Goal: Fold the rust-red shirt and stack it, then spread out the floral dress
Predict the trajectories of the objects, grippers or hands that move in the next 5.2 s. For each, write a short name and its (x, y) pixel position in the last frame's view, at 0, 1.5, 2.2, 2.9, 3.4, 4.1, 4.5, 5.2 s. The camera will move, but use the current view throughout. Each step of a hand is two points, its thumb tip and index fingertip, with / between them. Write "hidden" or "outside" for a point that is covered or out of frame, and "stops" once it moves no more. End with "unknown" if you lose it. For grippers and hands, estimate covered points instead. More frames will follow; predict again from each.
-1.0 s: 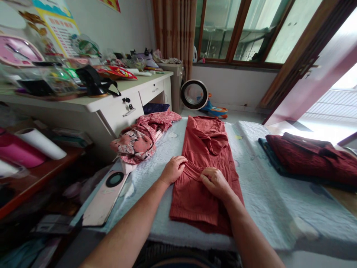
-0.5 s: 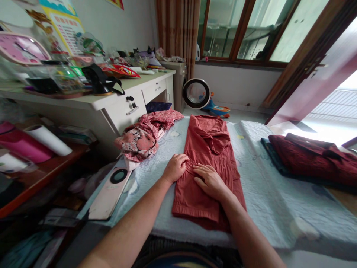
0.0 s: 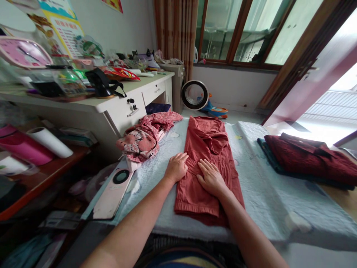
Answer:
left hand: (185, 164)/(189, 156) (191, 146)/(194, 142) (196, 147)/(195, 140) (199, 147)/(198, 140) (197, 147)/(201, 139) (204, 153)/(203, 143) (204, 149)/(203, 142) (203, 150)/(200, 141)
right hand: (198, 175)/(198, 163) (220, 142)/(225, 139) (233, 136)/(233, 133) (219, 141)/(216, 140) (214, 145)/(212, 138) (217, 144)/(214, 139) (208, 146)/(205, 143) (205, 146)/(203, 138)

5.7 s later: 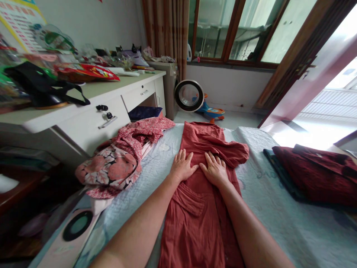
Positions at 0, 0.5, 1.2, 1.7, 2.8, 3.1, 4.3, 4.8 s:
left hand: (197, 166)/(192, 153) (192, 151)/(191, 146) (192, 138)/(191, 134) (192, 132)/(190, 131) (203, 144)/(196, 138) (204, 149)/(197, 141) (209, 156)/(206, 148) (210, 159)/(207, 149)
right hand: (201, 163)/(205, 153) (202, 163)/(205, 152) (205, 160)/(207, 148) (203, 161)/(206, 152) (205, 160)/(206, 152) (219, 155)/(215, 152) (235, 154)/(237, 148) (244, 149)/(242, 154)

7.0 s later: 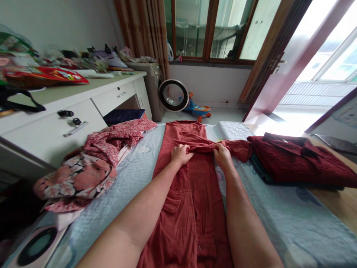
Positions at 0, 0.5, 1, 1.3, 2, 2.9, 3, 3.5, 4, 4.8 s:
left hand: (191, 154)/(189, 149) (184, 147)/(187, 145) (187, 147)/(188, 151) (189, 150)/(188, 153) (204, 161)/(208, 159) (197, 148)/(200, 148) (197, 148)/(200, 147) (203, 157)/(201, 161) (195, 153)/(196, 150) (195, 151)/(192, 146)
right hand: (215, 150)/(211, 149) (216, 151)/(211, 148) (214, 156)/(212, 160) (227, 154)/(224, 147) (233, 149)/(230, 146) (233, 149)/(228, 145) (234, 148)/(228, 144) (230, 158)/(229, 162) (233, 156)/(232, 153) (222, 155)/(222, 159)

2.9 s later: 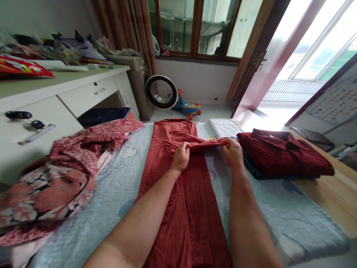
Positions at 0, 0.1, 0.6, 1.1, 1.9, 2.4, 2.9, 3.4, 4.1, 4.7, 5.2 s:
left hand: (189, 148)/(191, 147) (188, 148)/(192, 147) (195, 157)/(193, 161) (187, 153)/(187, 149) (187, 151)/(183, 145) (185, 153)/(182, 149) (176, 136)/(180, 136) (174, 132)/(180, 126) (180, 132)/(178, 127) (202, 154)/(198, 143) (202, 155)/(199, 144)
right hand: (225, 146)/(220, 143) (226, 145)/(220, 142) (222, 156)/(221, 160) (225, 153)/(224, 150) (214, 154)/(214, 158) (204, 149)/(206, 156) (206, 147)/(204, 148) (207, 148)/(205, 147) (218, 146)/(218, 148) (219, 152)/(218, 149) (228, 150)/(227, 151)

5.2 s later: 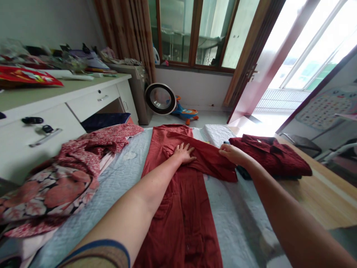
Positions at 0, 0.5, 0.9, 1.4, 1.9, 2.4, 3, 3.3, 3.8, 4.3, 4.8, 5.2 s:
rust-red shirt: (178, 183) (178, 183) (178, 181) (177, 181) (176, 179) stops
left hand: (197, 158)/(194, 148) (197, 157)/(195, 147) (178, 153)/(178, 145) (164, 154)/(168, 150) (171, 158)/(173, 155) (169, 157)/(173, 154) (171, 159)/(172, 154) (173, 162)/(174, 154) (169, 160)/(172, 151) (167, 160)/(162, 151) (164, 157)/(159, 150) (165, 157)/(159, 150)
right hand: (220, 153)/(219, 154) (230, 146)/(228, 145) (203, 161)/(204, 156) (184, 164)/(183, 159) (192, 156)/(190, 156) (174, 155)/(173, 155) (178, 156)/(174, 149) (179, 157)/(176, 150) (175, 157)/(173, 153) (175, 157)/(172, 152) (171, 161)/(169, 153) (171, 161)/(172, 151)

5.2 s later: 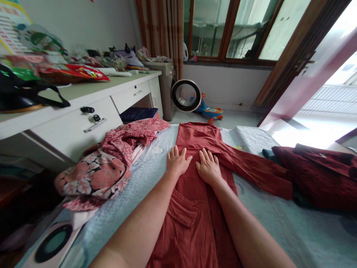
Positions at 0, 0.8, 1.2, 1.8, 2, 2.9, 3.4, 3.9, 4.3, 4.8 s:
rust-red shirt: (202, 180) (201, 177) (201, 175) (202, 177) (202, 177) (201, 189) (200, 194) (200, 199) (202, 196) (202, 203)
left hand: (191, 157)/(185, 149) (187, 141)/(185, 136) (189, 133)/(184, 130) (186, 133)/(184, 130) (186, 137)/(185, 135) (186, 186)/(183, 171) (187, 199)/(184, 181) (185, 214)/(185, 193) (183, 218)/(180, 194) (177, 246)/(177, 214)
right hand: (197, 163)/(199, 152) (193, 165)/(192, 155) (193, 165)/(191, 155) (193, 165)/(192, 155) (193, 165)/(192, 155) (193, 164)/(193, 155) (191, 192)/(192, 176) (192, 202)/(194, 183) (187, 217)/(194, 193) (185, 231)/(189, 203)

